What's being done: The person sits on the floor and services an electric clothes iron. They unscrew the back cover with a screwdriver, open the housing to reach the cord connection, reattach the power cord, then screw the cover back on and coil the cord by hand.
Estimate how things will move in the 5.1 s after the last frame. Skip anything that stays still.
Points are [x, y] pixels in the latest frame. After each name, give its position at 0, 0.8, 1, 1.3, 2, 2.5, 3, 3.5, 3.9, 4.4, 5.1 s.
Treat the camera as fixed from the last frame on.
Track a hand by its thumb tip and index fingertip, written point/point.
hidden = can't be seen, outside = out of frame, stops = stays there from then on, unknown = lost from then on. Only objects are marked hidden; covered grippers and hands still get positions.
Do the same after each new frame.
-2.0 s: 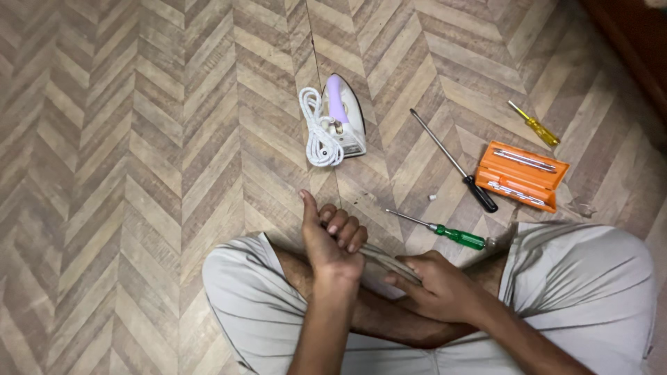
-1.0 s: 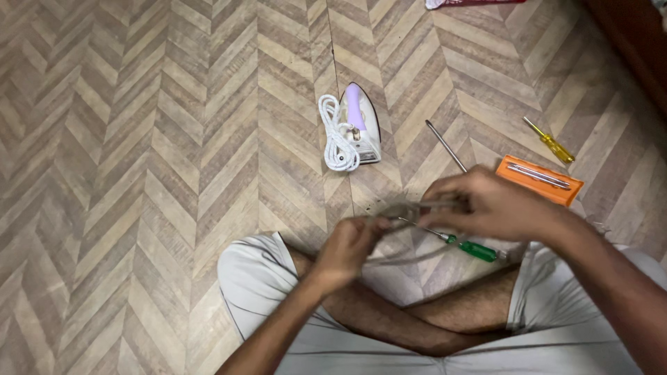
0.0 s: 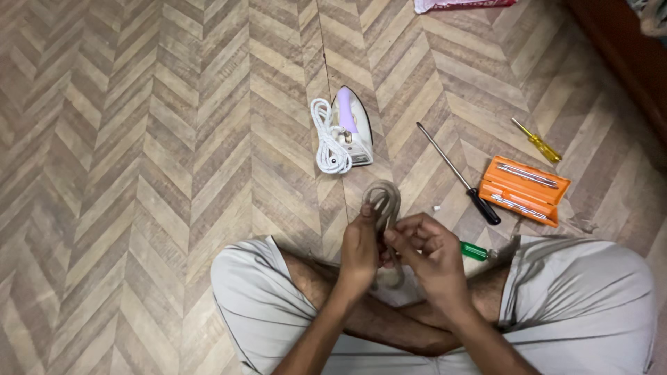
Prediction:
grey-brown braided power cord: [384, 224] [350, 235] [342, 235] [366, 245] [368, 254] [364, 271] [379, 254] [416, 234] [437, 234] [506, 283] [387, 221]
left hand: [364, 206]/[385, 235] [340, 224]/[362, 239] [329, 219]/[352, 233] [359, 231]/[383, 239] [368, 236]/[372, 222] [327, 213]/[340, 238] [343, 210]/[350, 220] [415, 259]/[402, 236] [410, 260]/[384, 251] [476, 322]/[423, 291] [366, 228]/[356, 227]
right hand: [390, 234]/[393, 235] [379, 266]/[383, 234] [376, 268]/[377, 239] [388, 288]/[391, 260] [382, 294]/[389, 275] [370, 294]/[377, 265] [384, 271]/[395, 265] [433, 239]/[434, 225] [475, 251]/[446, 207] [427, 193]/[421, 187] [443, 306]/[423, 275]

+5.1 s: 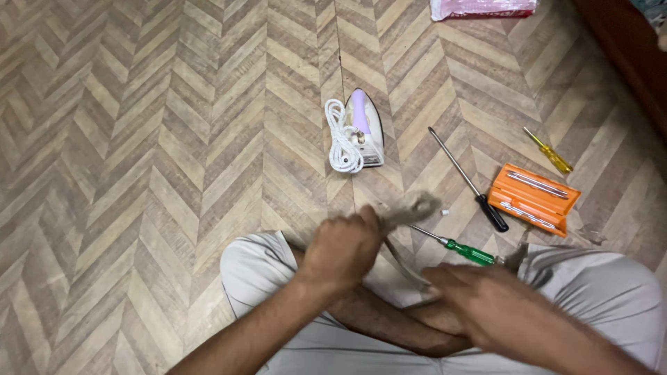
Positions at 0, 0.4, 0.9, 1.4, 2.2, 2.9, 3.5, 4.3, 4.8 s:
grey-brown braided power cord: [396, 221] [466, 312] [431, 242] [424, 293] [346, 227] [413, 283] [423, 286] [434, 265] [437, 289]
left hand: [375, 228]/[365, 226] [423, 335]/[414, 313] [402, 283]/[388, 263] [392, 314]/[388, 294] [347, 255]/[336, 253] [383, 321]/[385, 304] [400, 292]/[404, 261] [428, 274]/[431, 262] [428, 288]/[425, 282]
right hand: [448, 307]/[429, 276] [477, 273]/[458, 257] [418, 281]/[409, 272] [465, 311]/[454, 285] [410, 301]/[400, 275] [421, 277]/[402, 259] [442, 283]/[431, 280] [441, 285]/[449, 279] [431, 299]/[436, 277]

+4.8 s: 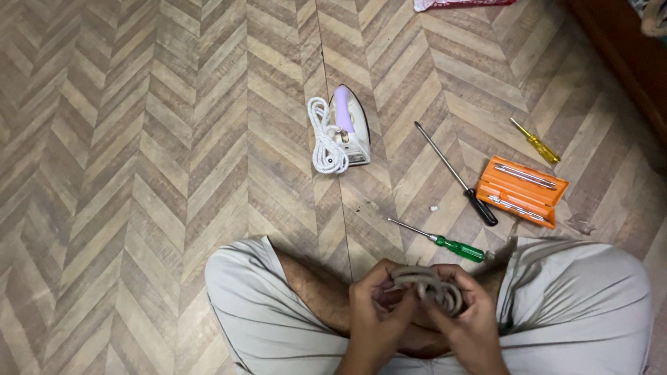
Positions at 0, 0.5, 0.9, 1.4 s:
grey-brown braided power cord: [427, 289] [443, 292] [457, 309] [465, 297]
left hand: [418, 288]/[414, 282] [399, 292]/[415, 262] [427, 299]/[438, 280] [433, 301]/[440, 278]
right hand: [423, 298]/[427, 275] [442, 290]/[443, 260] [465, 296]/[440, 291] [481, 275]/[450, 251]

